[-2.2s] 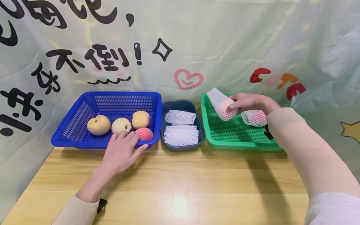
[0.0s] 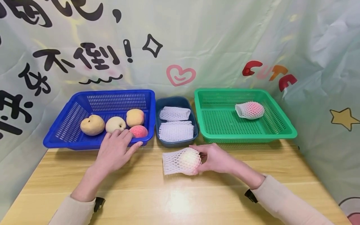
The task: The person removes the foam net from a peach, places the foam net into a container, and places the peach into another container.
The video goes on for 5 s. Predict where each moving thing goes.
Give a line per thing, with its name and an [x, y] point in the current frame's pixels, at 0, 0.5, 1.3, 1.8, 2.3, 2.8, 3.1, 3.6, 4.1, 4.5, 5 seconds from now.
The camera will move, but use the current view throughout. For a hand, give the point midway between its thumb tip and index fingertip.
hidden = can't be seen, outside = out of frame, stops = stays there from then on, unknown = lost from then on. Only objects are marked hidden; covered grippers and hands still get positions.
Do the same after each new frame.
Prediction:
pale pink peach: [190, 161] [189, 161] [183, 157] stops
left hand: [138, 144] [138, 143] [138, 144] [138, 144] [138, 144] [138, 144] [138, 143] [141, 141] [170, 147] [187, 157] [189, 160]
right hand: [195, 160] [195, 160] [199, 154] [224, 132] [242, 134] [246, 137] stops

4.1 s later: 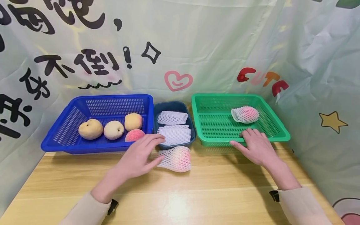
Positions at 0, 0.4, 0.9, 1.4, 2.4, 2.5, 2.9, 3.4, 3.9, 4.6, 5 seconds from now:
pale pink peach: [180, 159] [180, 159] [180, 161] [182, 165] [181, 159] [180, 154] [177, 133] [171, 123] [171, 122] [177, 120] [187, 113]
white foam net sleeve: [173, 159] [173, 159] [179, 162] [180, 166] [179, 160] [179, 155] [174, 133] [169, 123] [169, 123] [173, 121] [177, 113]
left hand: [168, 149] [185, 159] [187, 162] [188, 170] [187, 161] [186, 157] [182, 136] [177, 126] [177, 127] [179, 123] [155, 111]
right hand: [240, 141] [240, 141] [240, 141] [240, 141] [239, 140] [238, 139] [232, 126] [205, 112] [178, 119] [184, 118] [194, 111]

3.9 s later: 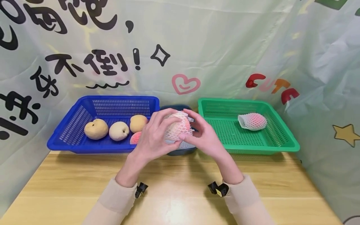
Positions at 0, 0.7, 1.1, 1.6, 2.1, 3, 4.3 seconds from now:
pale pink peach: [178, 126] [184, 124] [194, 117] [199, 116] [194, 118] [180, 126] [174, 122]
white foam net sleeve: [176, 127] [180, 125] [185, 118] [190, 117] [185, 120] [175, 127] [180, 123]
left hand: [183, 131] [186, 128] [162, 114] [174, 121] [172, 124] [175, 131] [171, 125]
right hand: [185, 123] [190, 122] [201, 115] [205, 113] [200, 115] [187, 124] [194, 122]

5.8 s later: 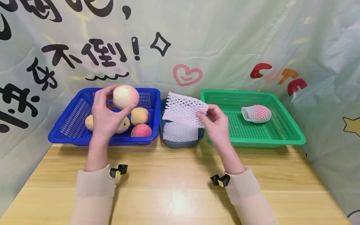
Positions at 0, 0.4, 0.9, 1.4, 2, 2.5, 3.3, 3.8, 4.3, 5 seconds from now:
pale pink peach: [125, 97] [112, 101] [119, 105] [121, 103] [120, 108] [119, 109] [108, 108] stops
white foam net sleeve: [184, 110] [180, 116] [179, 120] [178, 124] stops
left hand: [128, 95] [112, 98] [119, 102] [121, 101] [121, 107] [120, 107] [121, 99] [128, 119] [133, 140] [133, 142]
right hand: [202, 111] [198, 114] [190, 118] [184, 124] [180, 130] [177, 133] [179, 125] [207, 117] [241, 114] [264, 106]

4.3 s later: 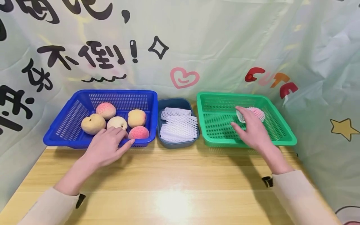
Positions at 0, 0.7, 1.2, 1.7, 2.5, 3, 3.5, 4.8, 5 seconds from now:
red peach in white foam net: [253, 115] [253, 115] [251, 116] [248, 115] [243, 115] [241, 110] [239, 106] [194, 147] [186, 156]
right hand: [237, 116] [258, 108] [255, 112] unknown

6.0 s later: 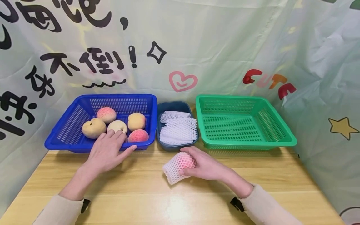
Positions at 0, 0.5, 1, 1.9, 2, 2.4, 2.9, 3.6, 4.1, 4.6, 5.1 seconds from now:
left hand: [131, 147] [131, 147] [131, 147] [131, 147] [131, 147] [130, 147] [136, 141] [180, 154] [195, 166] stops
right hand: [183, 161] [187, 159] [195, 152] [232, 141] [233, 141] [236, 143] stops

